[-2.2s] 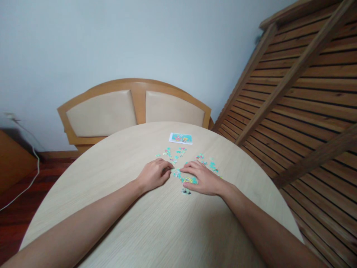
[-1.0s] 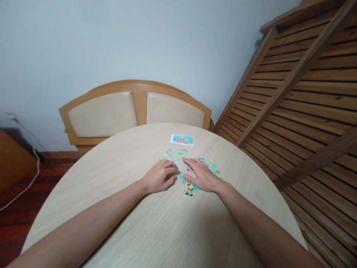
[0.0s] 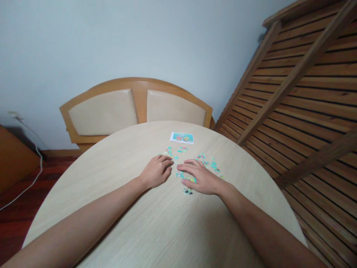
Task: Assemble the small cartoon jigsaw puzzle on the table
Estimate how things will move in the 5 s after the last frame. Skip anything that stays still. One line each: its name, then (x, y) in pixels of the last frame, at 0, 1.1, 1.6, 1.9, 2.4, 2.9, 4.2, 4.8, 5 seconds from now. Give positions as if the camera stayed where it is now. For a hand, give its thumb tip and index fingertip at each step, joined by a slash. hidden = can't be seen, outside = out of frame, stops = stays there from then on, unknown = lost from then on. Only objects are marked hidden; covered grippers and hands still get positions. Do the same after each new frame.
left hand: (171, 168)/(175, 164) (173, 169)/(175, 167) (176, 169)/(176, 166) (178, 168)/(175, 163) (177, 169)/(176, 163) (176, 170)/(178, 166) (178, 179)/(182, 178) stops
right hand: (182, 183)/(176, 171) (185, 186)/(179, 179) (185, 186)/(179, 180) (185, 186)/(179, 180) (185, 186)/(179, 180) (186, 185)/(179, 179) (217, 172)/(218, 170) (214, 175)/(214, 173) (215, 175)/(215, 172)

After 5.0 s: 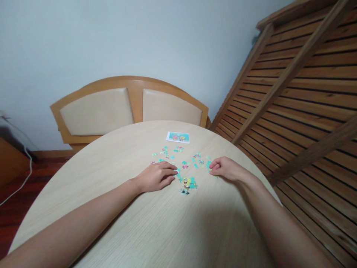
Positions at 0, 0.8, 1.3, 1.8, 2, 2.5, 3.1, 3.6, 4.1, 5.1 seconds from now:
turquoise and yellow puzzle piece: (210, 169) (196, 171) (181, 174) (180, 179) stops
left hand: (174, 178)/(179, 176) (173, 174)/(177, 172) (178, 175)/(181, 173) (177, 176)/(179, 178) (176, 178)/(179, 180) (178, 179)/(180, 181) (179, 181)/(181, 183) (178, 182)/(181, 183) (178, 191)/(187, 191) (174, 178)/(174, 176)
right hand: (210, 174)/(210, 170) (195, 174)/(197, 175) (179, 179)/(182, 180) (185, 184)/(184, 180) (187, 189)/(184, 180) (185, 190)/(181, 182) (186, 190)/(181, 182) (186, 190)/(181, 182) (186, 190)/(182, 182) (186, 188)/(184, 181)

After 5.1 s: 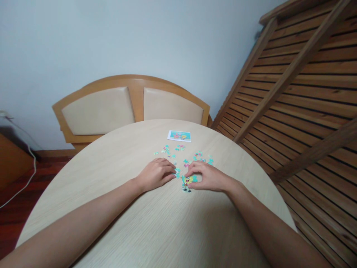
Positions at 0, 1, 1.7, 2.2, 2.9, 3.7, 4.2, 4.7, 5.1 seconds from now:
turquoise puzzle piece with pink and white marks: (203, 160) (203, 159) (203, 159) (198, 161) (178, 173) (176, 175) stops
left hand: (176, 177)/(176, 175) (172, 170)/(177, 164) (170, 168)/(173, 167) (170, 168)/(175, 165) (176, 173)/(179, 172) (172, 174)/(176, 176) (175, 178)/(175, 175) (176, 178)/(176, 177) (175, 179)/(176, 178)
right hand: (188, 187)/(186, 180) (207, 157)/(200, 156) (203, 160)/(203, 158) (198, 161)/(198, 163) (179, 173)/(179, 173) (182, 182)/(179, 176) stops

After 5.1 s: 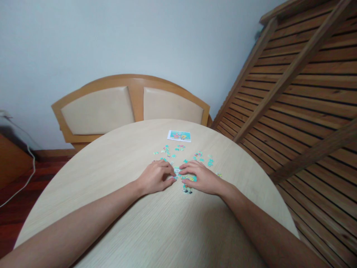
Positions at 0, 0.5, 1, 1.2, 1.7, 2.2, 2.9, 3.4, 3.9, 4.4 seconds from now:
turquoise puzzle piece with pink and white marks: (176, 177) (176, 181) (177, 183) (178, 186) (180, 187) stops
left hand: (175, 179)/(176, 178) (175, 183)/(176, 182) (176, 186)/(178, 182) (179, 190)/(179, 185) (182, 189)/(181, 186) (184, 190)/(183, 185) (175, 179)/(181, 172) (176, 176)/(176, 174) (178, 176)/(178, 175) (179, 178)/(178, 177)
right hand: (182, 183)/(179, 175) (183, 181)/(179, 176) (184, 180)/(178, 176) (184, 180)/(178, 176) (183, 181)/(178, 176) (184, 181)/(178, 176) (184, 182)/(179, 176) (187, 187)/(185, 179) stops

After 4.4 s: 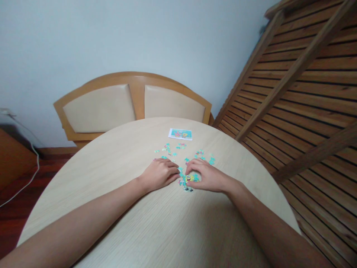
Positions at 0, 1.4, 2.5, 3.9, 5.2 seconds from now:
pink and turquoise puzzle piece: (198, 153) (198, 153) hidden hidden (190, 161)
left hand: (180, 176)/(179, 175) (154, 157)/(155, 157) (165, 161)/(166, 159) (174, 183)/(181, 174) (174, 182)/(181, 174)
right hand: (188, 183)/(187, 177) (196, 165)/(193, 161) (200, 157)/(196, 153) (191, 168)/(181, 164) (190, 163)/(189, 160)

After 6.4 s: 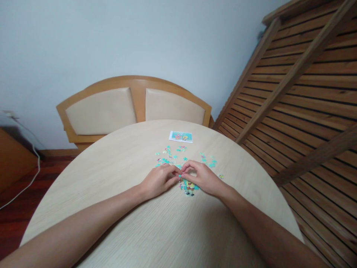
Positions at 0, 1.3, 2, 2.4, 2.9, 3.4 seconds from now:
right hand: (181, 175)/(181, 173) (185, 190)/(182, 184) (185, 190)/(181, 184) (185, 191)/(181, 184) (183, 177)/(180, 175) (183, 175)/(180, 174)

